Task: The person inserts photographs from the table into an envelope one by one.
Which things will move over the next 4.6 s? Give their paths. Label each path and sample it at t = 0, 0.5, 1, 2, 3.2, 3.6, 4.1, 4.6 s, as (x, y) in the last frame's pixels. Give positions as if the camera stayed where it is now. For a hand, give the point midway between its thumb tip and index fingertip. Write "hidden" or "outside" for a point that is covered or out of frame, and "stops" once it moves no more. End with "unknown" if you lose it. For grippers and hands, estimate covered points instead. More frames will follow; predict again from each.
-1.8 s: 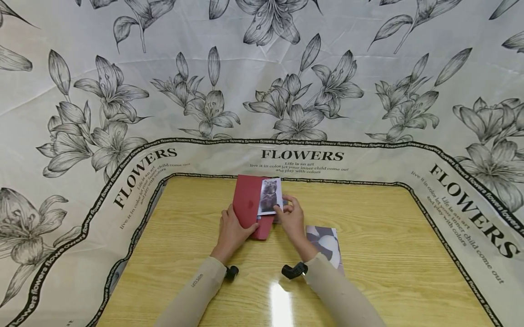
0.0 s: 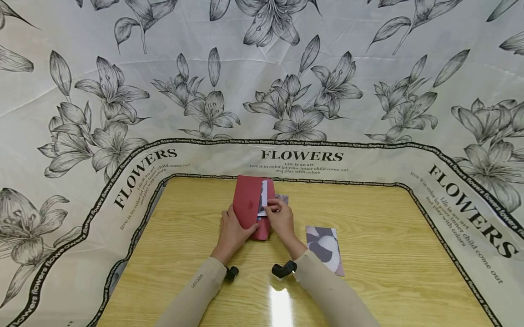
right hand: (274, 204) (270, 205) (269, 207) (292, 206) (292, 215) stops

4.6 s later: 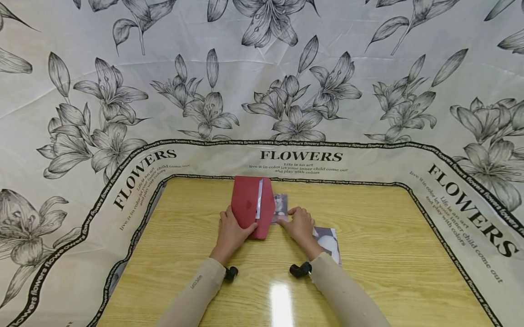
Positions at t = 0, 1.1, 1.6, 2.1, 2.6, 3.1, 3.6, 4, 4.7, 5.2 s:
pinkish kitten photo: (280, 207) (278, 206) (278, 207) (285, 195) (290, 189) (289, 188) (277, 195) (273, 197) (268, 197) (266, 197)
right hand: (291, 216) (290, 215) (293, 212) (303, 200) (309, 195) (308, 195) (297, 202) (292, 204) (283, 204) (278, 203)

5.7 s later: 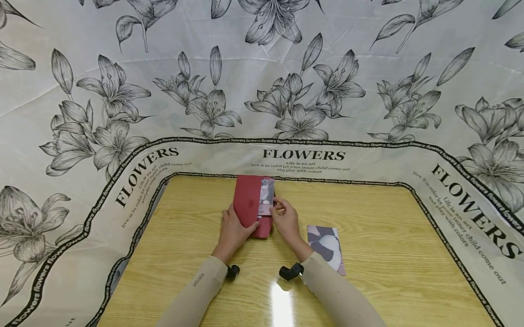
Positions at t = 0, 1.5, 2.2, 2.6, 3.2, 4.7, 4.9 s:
right hand: (279, 202) (271, 204) (269, 205) (276, 206) (294, 208) (338, 242) (340, 247)

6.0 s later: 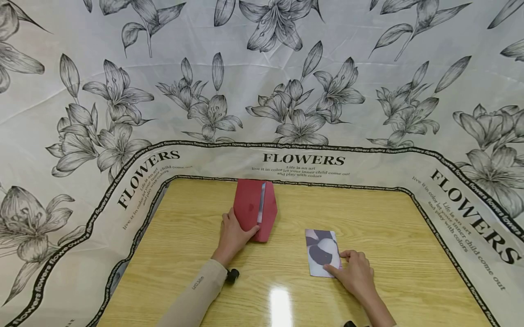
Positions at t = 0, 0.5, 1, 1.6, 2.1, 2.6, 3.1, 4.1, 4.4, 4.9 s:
purple and white photo: (323, 253) (322, 253) (321, 252) (315, 244) (305, 222) (290, 210) (280, 205) (273, 206) (271, 205) (268, 204)
right hand: (341, 260) (340, 260) (339, 257) (337, 246) (326, 226) (311, 214) (301, 209) (294, 209) (292, 209) (287, 207)

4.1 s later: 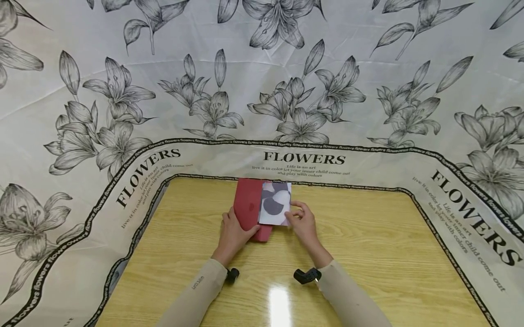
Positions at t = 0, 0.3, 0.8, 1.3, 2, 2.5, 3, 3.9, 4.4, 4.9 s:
purple and white photo: (275, 203) (273, 202) (270, 202) (268, 201) (266, 202) (265, 202) stops
right hand: (295, 208) (293, 207) (288, 206) (282, 206) (278, 206) (277, 207) (275, 206) (271, 206) stops

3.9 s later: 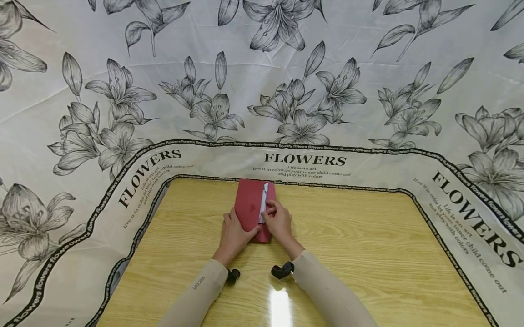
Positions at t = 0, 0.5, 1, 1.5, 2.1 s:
right hand: (272, 207) (271, 206) (270, 206) (277, 205) (298, 205)

